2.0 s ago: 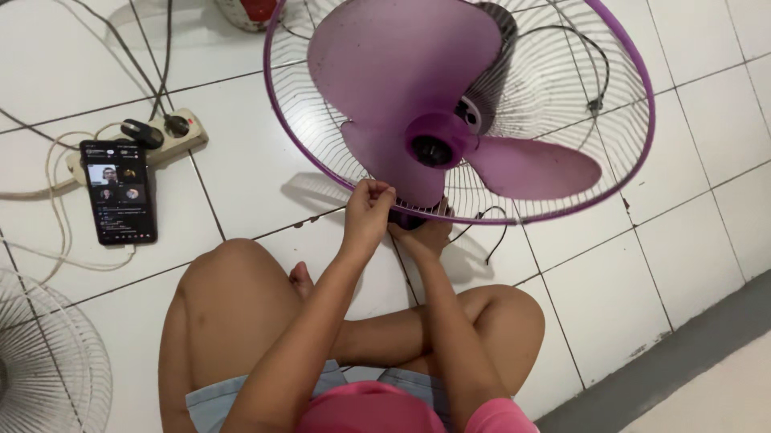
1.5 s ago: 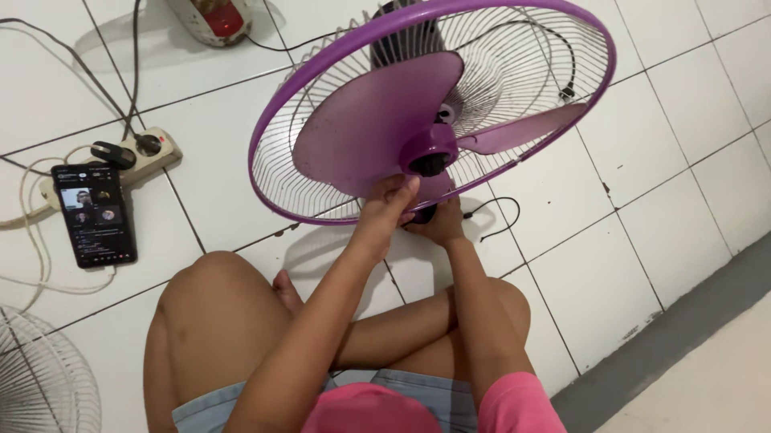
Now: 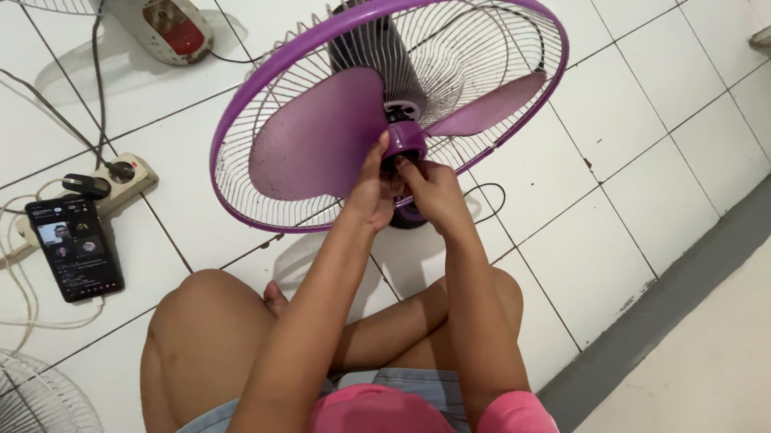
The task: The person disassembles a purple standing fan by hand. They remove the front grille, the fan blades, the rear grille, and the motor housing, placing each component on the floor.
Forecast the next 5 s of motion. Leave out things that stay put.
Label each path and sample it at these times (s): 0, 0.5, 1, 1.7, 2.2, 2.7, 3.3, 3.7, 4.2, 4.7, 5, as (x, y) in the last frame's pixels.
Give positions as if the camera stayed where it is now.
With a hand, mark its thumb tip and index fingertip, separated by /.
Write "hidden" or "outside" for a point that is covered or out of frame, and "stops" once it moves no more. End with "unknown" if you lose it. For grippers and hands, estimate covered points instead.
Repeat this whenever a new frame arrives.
purple three-blade fan propeller: (404, 135) (407, 136) (404, 135) (404, 132) (404, 134) (406, 134) (403, 139) (405, 145) (403, 145) (409, 170) (396, 212)
round black blade cap: (404, 160) (404, 162) (406, 161) (402, 159) (404, 160) (406, 162) (408, 187) (359, 304) stops
left hand: (381, 136)/(401, 149) (384, 138)/(404, 148) (382, 140)/(407, 149) (380, 135)/(410, 150) (382, 140)/(405, 145) (383, 140)/(402, 140) (383, 138)/(404, 143) (382, 142)/(402, 142) (380, 142)/(400, 144) (391, 163)/(413, 171) (376, 199)/(407, 198)
right hand: (400, 160)/(397, 176) (417, 162)/(401, 179) (406, 163)/(410, 172) (421, 163)/(404, 178) (428, 170)/(456, 160) (416, 168)/(461, 153) (430, 175)/(443, 162) (420, 226)/(422, 218) (410, 178)/(435, 160) (419, 201)/(442, 187) (430, 239)/(448, 223)

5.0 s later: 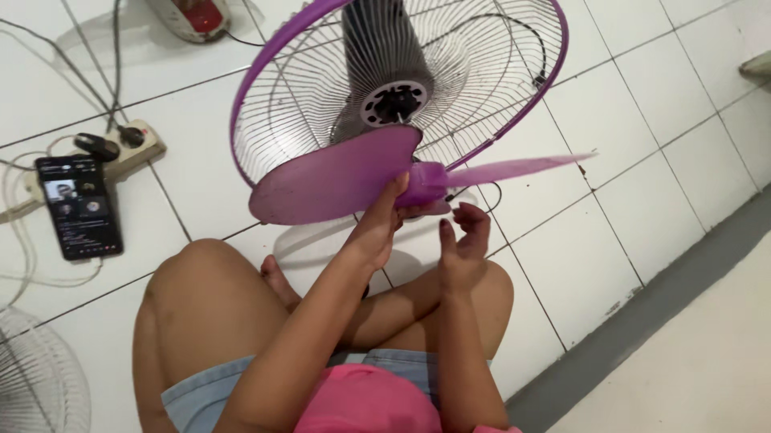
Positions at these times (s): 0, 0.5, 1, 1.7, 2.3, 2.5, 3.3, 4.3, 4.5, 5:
purple three-blade fan propeller: (422, 182) (239, 177) outside outside (15, 388) (15, 384) (21, 399) stops
purple-rimmed wire rear grille: (395, 101) (395, 101) (395, 101) (395, 101) (395, 101) (395, 101) (395, 101) (395, 101) (409, 105) (415, 112)
black lobed lock nut: (396, 106) (396, 106) (396, 106) (396, 106) (396, 106) (396, 106) (396, 106) (396, 106) (406, 109) (406, 119)
left hand: (399, 174)/(427, 179) (143, 211)/(201, 189) outside outside outside outside (127, 270)/(102, 261) (269, 135)/(224, 89) (263, 125)/(254, 74) (252, 146)/(265, 81)
right hand: (443, 223)/(462, 210) (287, 226)/(292, 189) (133, 296)/(120, 288) (134, 305)/(128, 304) (119, 306)/(113, 306) (118, 302)/(113, 302) (183, 246)/(172, 238) (405, 133)/(429, 114) (393, 115)/(426, 102) (386, 122)/(422, 109)

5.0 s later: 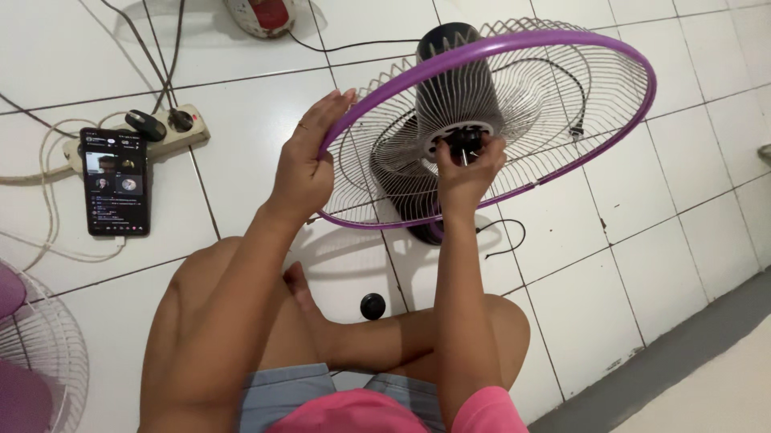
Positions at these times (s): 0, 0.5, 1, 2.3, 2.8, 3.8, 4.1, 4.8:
left hand: (319, 156)/(352, 96) (320, 157)/(352, 96) (317, 160)/(345, 99) (318, 163)/(346, 104) (316, 166)/(344, 105) (312, 172)/(341, 109) (311, 168)/(339, 109) (314, 174)/(340, 114)
right hand: (442, 144)/(481, 136) (455, 135)/(482, 135) (443, 142)/(462, 136) (466, 152)/(483, 139) (457, 142)/(479, 140) (459, 144)/(479, 140) (486, 164)/(496, 148) (464, 150)/(476, 152)

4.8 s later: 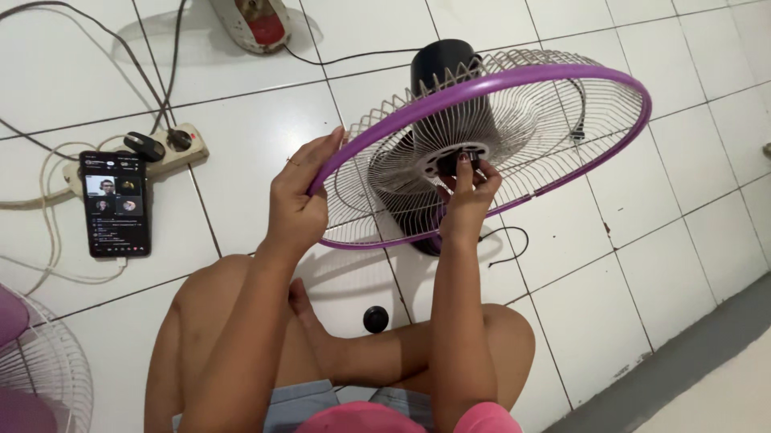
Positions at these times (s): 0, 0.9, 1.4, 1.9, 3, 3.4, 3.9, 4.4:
purple-rimmed wire rear grille: (463, 156) (461, 153) (458, 154) (457, 157) (477, 165) (471, 175) (170, 120) outside
black lobed lock nut: (458, 162) (454, 160) (453, 162) (452, 175) (538, 258) (547, 258) (268, 235) (116, 272)
left hand: (315, 190)/(341, 132) (311, 189)/(337, 127) (309, 190)/(337, 131) (310, 195)/(337, 137) (305, 222)/(316, 171) (264, 243)/(265, 185) outside outside
right hand: (464, 161)/(476, 162) (438, 165)/(469, 152) (482, 180)/(482, 164) (442, 175)/(469, 163) (556, 265)/(564, 253) (565, 269)/(581, 251) (274, 242)/(272, 199) (118, 269)/(98, 245)

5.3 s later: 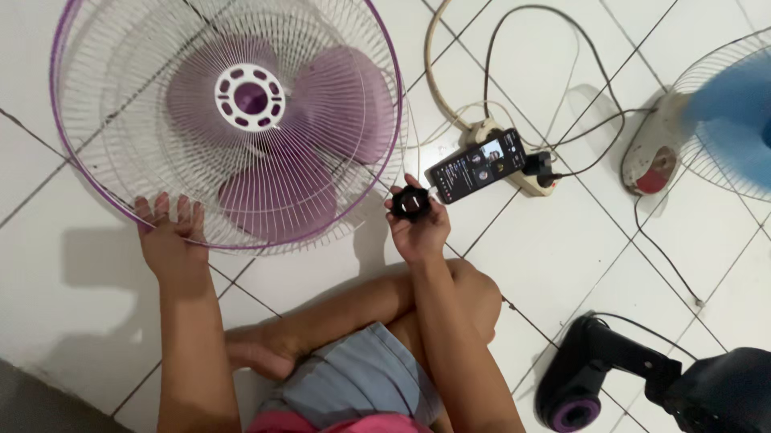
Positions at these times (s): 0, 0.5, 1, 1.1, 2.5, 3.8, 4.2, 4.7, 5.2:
purple-rimmed wire rear grille: (249, 97) (242, 99) (239, 98) (245, 127) stops
black lobed lock nut: (411, 203) (412, 207) (416, 207) (417, 207) (528, 299) stops
black fan motor with stand: (693, 387) (693, 387) (693, 387) (693, 387) (693, 387) (671, 401) (686, 414) (680, 411) (678, 409)
left hand: (183, 227)/(137, 200) (164, 220)/(138, 202) (160, 212)/(120, 206) (171, 214)/(110, 210) (555, 349)/(569, 337) (581, 387)/(606, 360) (671, 394)/(652, 325) (677, 381)/(651, 335) (701, 384)/(663, 328)
right hand: (434, 199)/(408, 176) (433, 201)/(405, 182) (438, 202)/(409, 180) (438, 201)/(410, 180) (510, 301)/(536, 299) (629, 420)/outside outside (618, 430)/outside outside

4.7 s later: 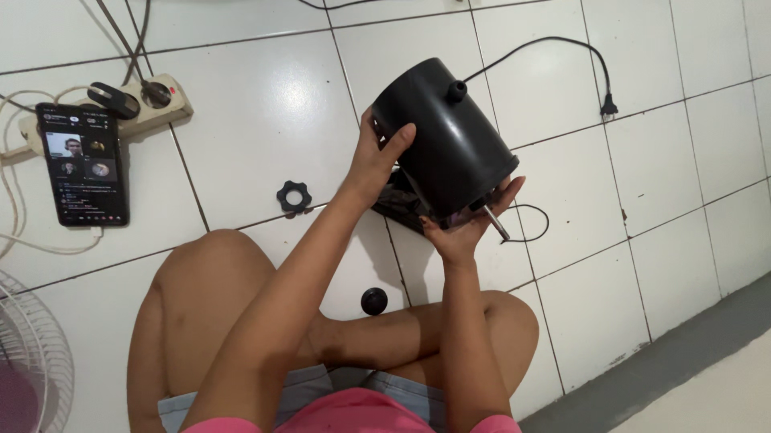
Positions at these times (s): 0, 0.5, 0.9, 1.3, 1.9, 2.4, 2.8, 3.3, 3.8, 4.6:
black fan motor with stand: (443, 146) (447, 142) (442, 144) (438, 137) (441, 140) (442, 134) (442, 133) (437, 129) (440, 128) (430, 137)
left hand: (410, 129)/(387, 100) (415, 113)/(382, 84) (418, 105)/(377, 93) (416, 101)/(376, 97) (419, 105)/(395, 102) (427, 111)/(385, 105) (428, 105)/(418, 100) (425, 99)/(417, 96) (387, 147)/(388, 117) (428, 221)/(397, 195)
right hand: (421, 222)/(523, 182) (450, 238)/(535, 194) (447, 226)/(534, 158) (436, 202)/(508, 149) (439, 208)/(518, 146) (444, 213)/(465, 183) (435, 210)/(455, 182) (426, 200)/(454, 170) (420, 211)/(446, 174) (451, 185)/(436, 165)

